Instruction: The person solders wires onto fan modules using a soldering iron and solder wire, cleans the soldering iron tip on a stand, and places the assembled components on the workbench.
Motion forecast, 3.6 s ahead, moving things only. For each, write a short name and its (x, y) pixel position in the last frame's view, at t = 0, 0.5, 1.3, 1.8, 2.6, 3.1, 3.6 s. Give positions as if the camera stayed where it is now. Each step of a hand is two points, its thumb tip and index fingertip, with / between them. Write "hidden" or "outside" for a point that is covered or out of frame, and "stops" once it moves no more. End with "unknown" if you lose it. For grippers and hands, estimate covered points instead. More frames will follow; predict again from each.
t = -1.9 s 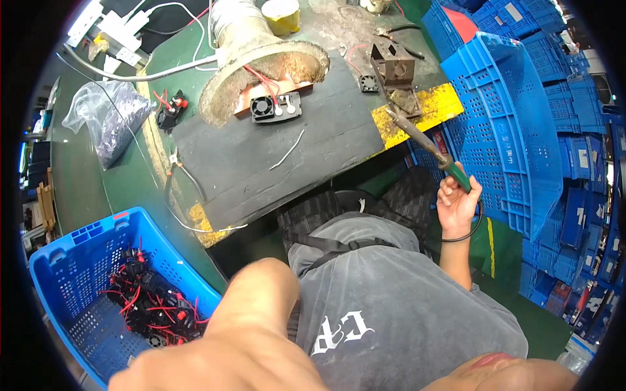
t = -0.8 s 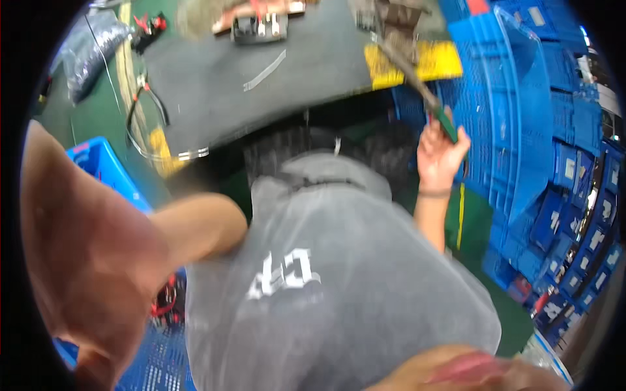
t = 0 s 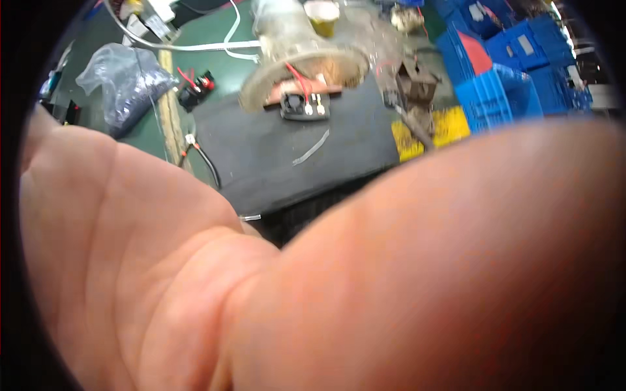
green-handled soldering iron: (426, 142) (424, 145) (419, 152) (411, 148) (391, 138) (389, 138) (383, 138)
short piece of solder wire: (313, 149) (313, 149) (325, 152) (312, 123) (321, 106) stops
left hand: (112, 293)/(82, 248) (147, 285)/(91, 253) (314, 157)/(311, 152) (308, 133)/(309, 128) (314, 117)/(314, 108) stops
right hand: (471, 191)/(455, 174) (467, 192)/(453, 173) (462, 177)/(442, 160) (455, 166)/(434, 152) (435, 151)/(411, 141) (433, 150)/(410, 140) (425, 148)/(402, 139)

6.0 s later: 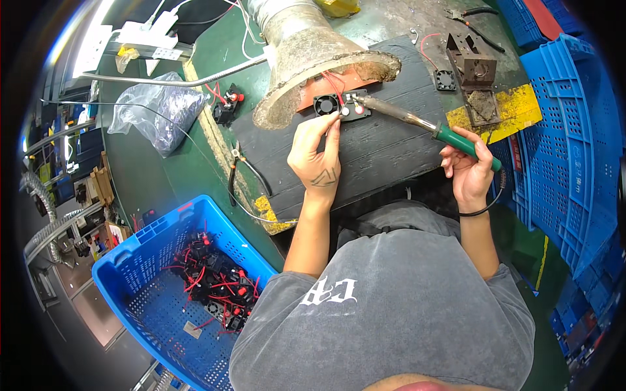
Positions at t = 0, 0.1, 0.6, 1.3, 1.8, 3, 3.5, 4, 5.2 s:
green-handled soldering iron: (432, 128) (432, 128) (432, 129) (432, 128) hidden hidden (428, 126) (427, 124) (450, 134)
short piece of solder wire: (340, 110) (338, 113) (337, 116) (334, 118) (332, 119) (339, 110) (341, 111) (342, 113) (348, 139)

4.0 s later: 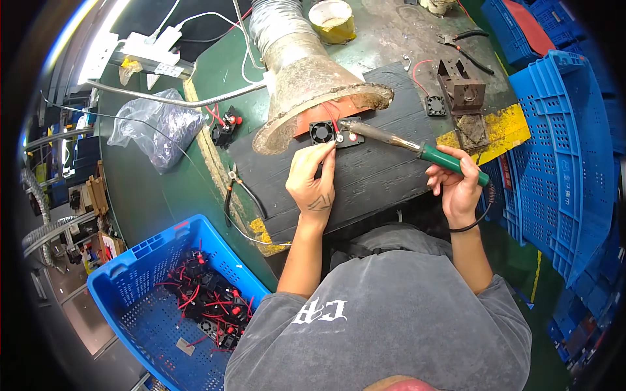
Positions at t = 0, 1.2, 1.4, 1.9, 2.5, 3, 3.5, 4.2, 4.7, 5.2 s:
green-handled soldering iron: (418, 150) (440, 158) (449, 169) (469, 181) (470, 173) (482, 171) (475, 148) (484, 143) (483, 146) (494, 152)
short piece of solder wire: (336, 140) (343, 164) stops
black fan module with red wires: (336, 132) (336, 132) (337, 133) (346, 174) (229, 182) (233, 133) (231, 140) stops
black fan module with red wires: hidden hidden hidden hidden hidden hidden hidden (176, 276) (156, 302) (341, 199)
left hand: (331, 152)/(331, 144) (335, 175)/(334, 164) (327, 151)/(321, 125) (341, 190)/(337, 164) (235, 191)/(218, 176) (240, 143)/(218, 134) (202, 252)/(191, 260) (174, 283)/(166, 284) (167, 310)/(162, 318) (332, 231)/(321, 181)
right hand: (467, 157)/(440, 147) (487, 172)/(462, 159) (495, 186)/(471, 171) (508, 206)/(490, 188) (509, 194)/(491, 177) (520, 196)/(503, 178) (518, 173)/(498, 156) (526, 172)/(508, 153) (526, 173)/(508, 155) (536, 191)/(518, 168)

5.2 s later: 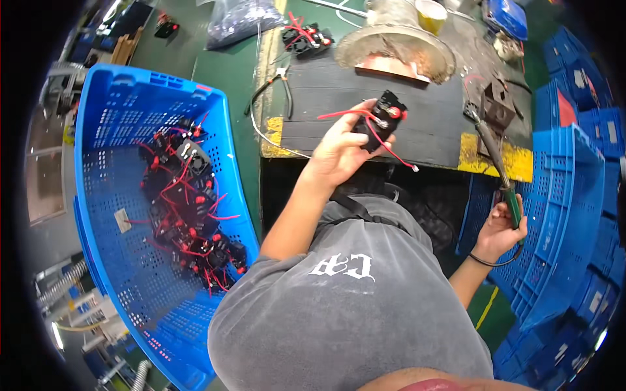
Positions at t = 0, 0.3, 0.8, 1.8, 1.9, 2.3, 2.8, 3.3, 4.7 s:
green-handled soldering iron: (501, 171) (509, 194) (509, 190) (508, 197) (507, 198) (505, 193) (504, 193) (504, 194) (494, 185)
black fan module with red wires: (381, 120) (410, 128) (406, 124) (394, 84) (396, 83) (393, 78) (394, 79) stops
left hand: (363, 139)/(369, 102) (406, 151)/(406, 114) (408, 116)/(404, 112) (415, 61)/(397, 70) (410, 55)/(394, 64) (403, 59)/(387, 55) (401, 58)/(382, 56) (400, 66)/(384, 52) (378, 105)/(385, 95)
right hand: (525, 217)/(516, 193) (524, 238)/(519, 213) (526, 232)/(519, 206) (522, 241)/(516, 216) (522, 240)/(516, 216) (522, 236)/(515, 211) (520, 235)/(514, 211) (520, 235)/(514, 211) (517, 221)/(508, 197)

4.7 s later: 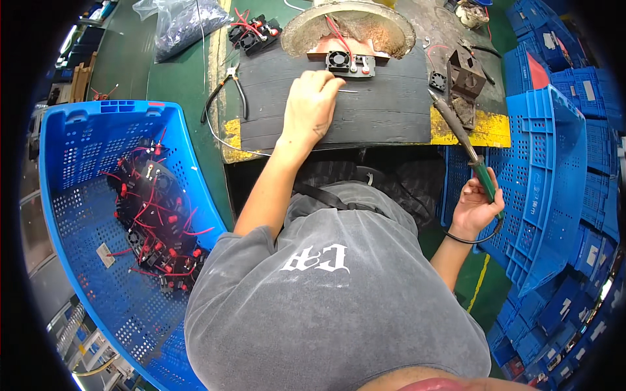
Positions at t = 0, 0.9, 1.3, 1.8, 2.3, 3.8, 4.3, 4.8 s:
green-handled soldering iron: (471, 154) (451, 131) (451, 136) (440, 122) (428, 105) (429, 97) stops
short piece of solder wire: (343, 91) (331, 104) (325, 100) (339, 62) (342, 52) stops
left hand: (336, 90)/(342, 78) (322, 103)/(319, 96) (322, 104)/(320, 98) (330, 66)/(328, 62) (338, 61)/(334, 57) stops
right hand: (501, 189)/(487, 166) (491, 164)/(472, 142) (489, 168)/(471, 145) (481, 153)/(460, 130) (473, 127)/(449, 110) (474, 110)/(449, 97) (478, 109)/(451, 97) (478, 103)/(453, 92)

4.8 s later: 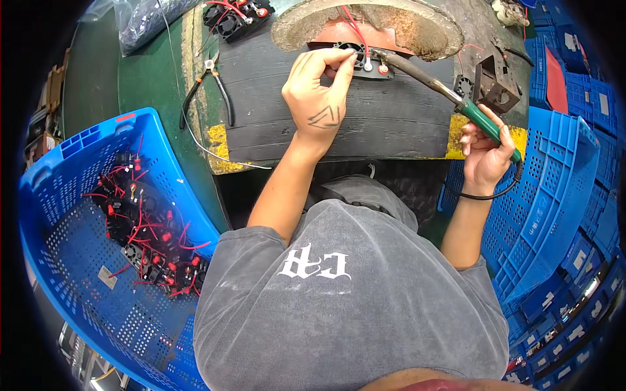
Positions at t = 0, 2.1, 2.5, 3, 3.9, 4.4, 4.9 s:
green-handled soldering iron: (457, 101) (459, 101) (463, 101) (460, 101) (459, 100) (459, 103) (489, 151)
short piece of solder wire: (360, 52) hidden (358, 55) (356, 57) (353, 58) (348, 61) (346, 98)
right hand: (506, 126)/(479, 104) (512, 127)/(484, 104) (513, 128)/(486, 104) (512, 128)/(484, 103) (511, 126)/(483, 103) (511, 128)/(483, 106) (516, 187)/(504, 166)

